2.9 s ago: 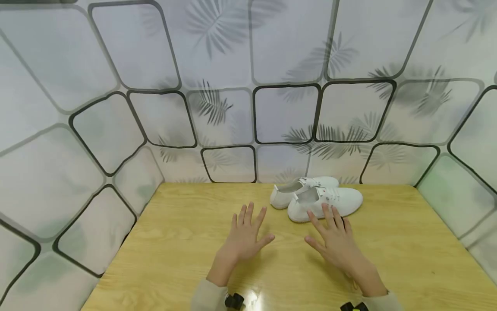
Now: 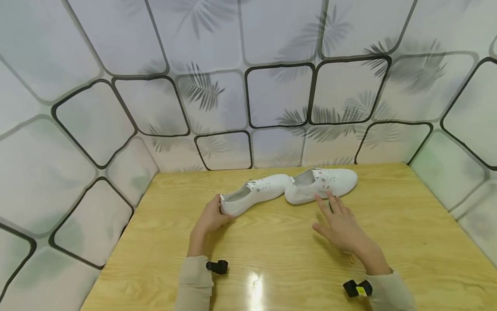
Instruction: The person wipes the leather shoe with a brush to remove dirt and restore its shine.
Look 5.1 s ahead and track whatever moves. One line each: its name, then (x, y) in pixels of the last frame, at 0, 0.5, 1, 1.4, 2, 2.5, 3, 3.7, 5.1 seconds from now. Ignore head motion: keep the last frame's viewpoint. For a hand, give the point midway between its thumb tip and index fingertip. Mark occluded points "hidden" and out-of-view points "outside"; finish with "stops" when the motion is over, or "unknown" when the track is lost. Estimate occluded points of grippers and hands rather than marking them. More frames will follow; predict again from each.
white leather lace-up shoe: (255, 193) (244, 200) (240, 206) (241, 211) (251, 221) (252, 220) (259, 224) (273, 220) (277, 223)
left hand: (232, 210) (218, 214) (210, 213) (210, 214) (217, 217) (222, 221) (230, 226) (244, 224) (243, 225)
right hand: (314, 209) (317, 208) (319, 207) (318, 208) (318, 211) (316, 212) (319, 212) (323, 210) (327, 215)

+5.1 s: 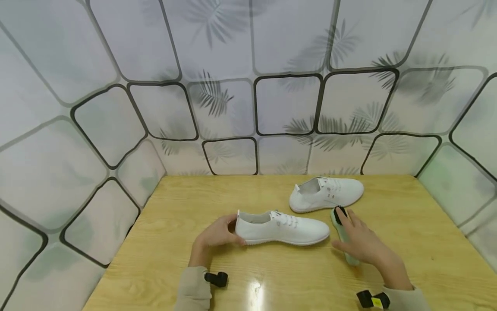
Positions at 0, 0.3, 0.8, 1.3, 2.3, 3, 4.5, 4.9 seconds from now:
white leather lace-up shoe: (281, 229) (280, 224) (277, 216) (277, 213) (276, 213) (279, 212) (274, 210) (283, 209)
pale green shoe brush with black bristles: (344, 235) (344, 235) (344, 234) (344, 233) (344, 233) (345, 233) (291, 217) (270, 215)
left hand: (247, 230) (246, 228) (245, 223) (244, 220) (244, 216) stops
right hand: (333, 223) (333, 224) (335, 224) (339, 231) (344, 238) (345, 239) (288, 215) (268, 209)

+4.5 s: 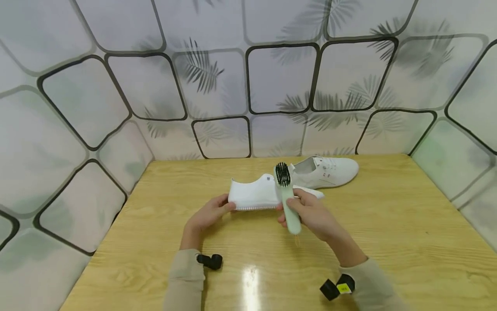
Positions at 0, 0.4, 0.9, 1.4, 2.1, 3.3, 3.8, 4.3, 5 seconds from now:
pale green shoe brush with black bristles: (287, 198) (265, 196) (258, 195) (251, 197) (253, 204) (253, 202) (254, 201) (255, 200) (263, 199)
right hand: (284, 196) (264, 191) (259, 195) (251, 200) (252, 206) (254, 203) (256, 202) (258, 203) (264, 203)

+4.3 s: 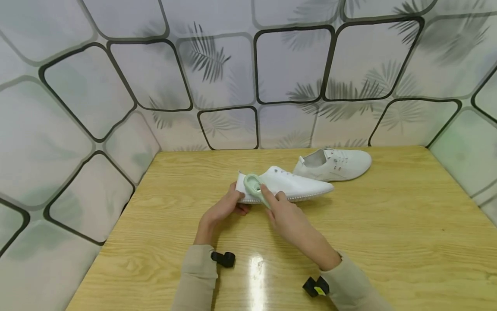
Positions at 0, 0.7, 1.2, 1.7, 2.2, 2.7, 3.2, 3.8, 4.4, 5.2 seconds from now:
pale green shoe brush with black bristles: (262, 195) (271, 194) (272, 194) (272, 193) (274, 195) (278, 200) (282, 198) (281, 195) (282, 201) (286, 199)
right hand: (265, 198) (272, 198) (272, 199) (274, 198) (277, 199) (281, 198) (283, 197) (285, 195) stops

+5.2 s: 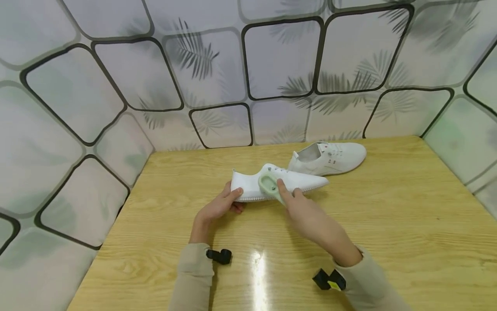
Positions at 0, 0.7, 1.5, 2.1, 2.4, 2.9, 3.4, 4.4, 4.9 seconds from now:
white leather lace-up shoe: (280, 177) (276, 186) (275, 187) (272, 184) (271, 184) (276, 184) stops
pale green shoe brush with black bristles: (280, 196) (283, 189) (292, 188) (298, 191) (300, 191) (310, 188) (307, 185) (320, 183) (324, 181)
right hand: (282, 193) (284, 190) (291, 188) (296, 188) (298, 188) (306, 185) (306, 183) (316, 181) (320, 181)

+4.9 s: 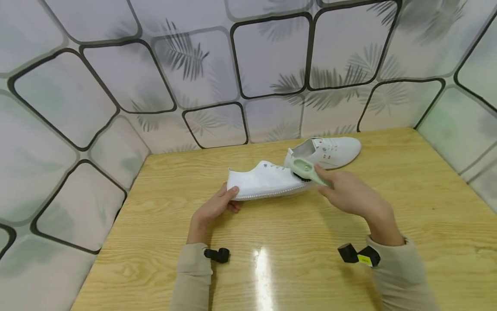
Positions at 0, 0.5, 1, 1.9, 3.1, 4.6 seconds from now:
white leather lace-up shoe: (271, 181) (272, 181) (272, 182) (273, 184) (272, 183) (277, 190)
pale green shoe brush with black bristles: (318, 177) (316, 177) (320, 179) (328, 181) (330, 178) (339, 189)
right hand: (313, 177) (314, 176) (318, 178) (328, 180) (333, 177) (340, 190)

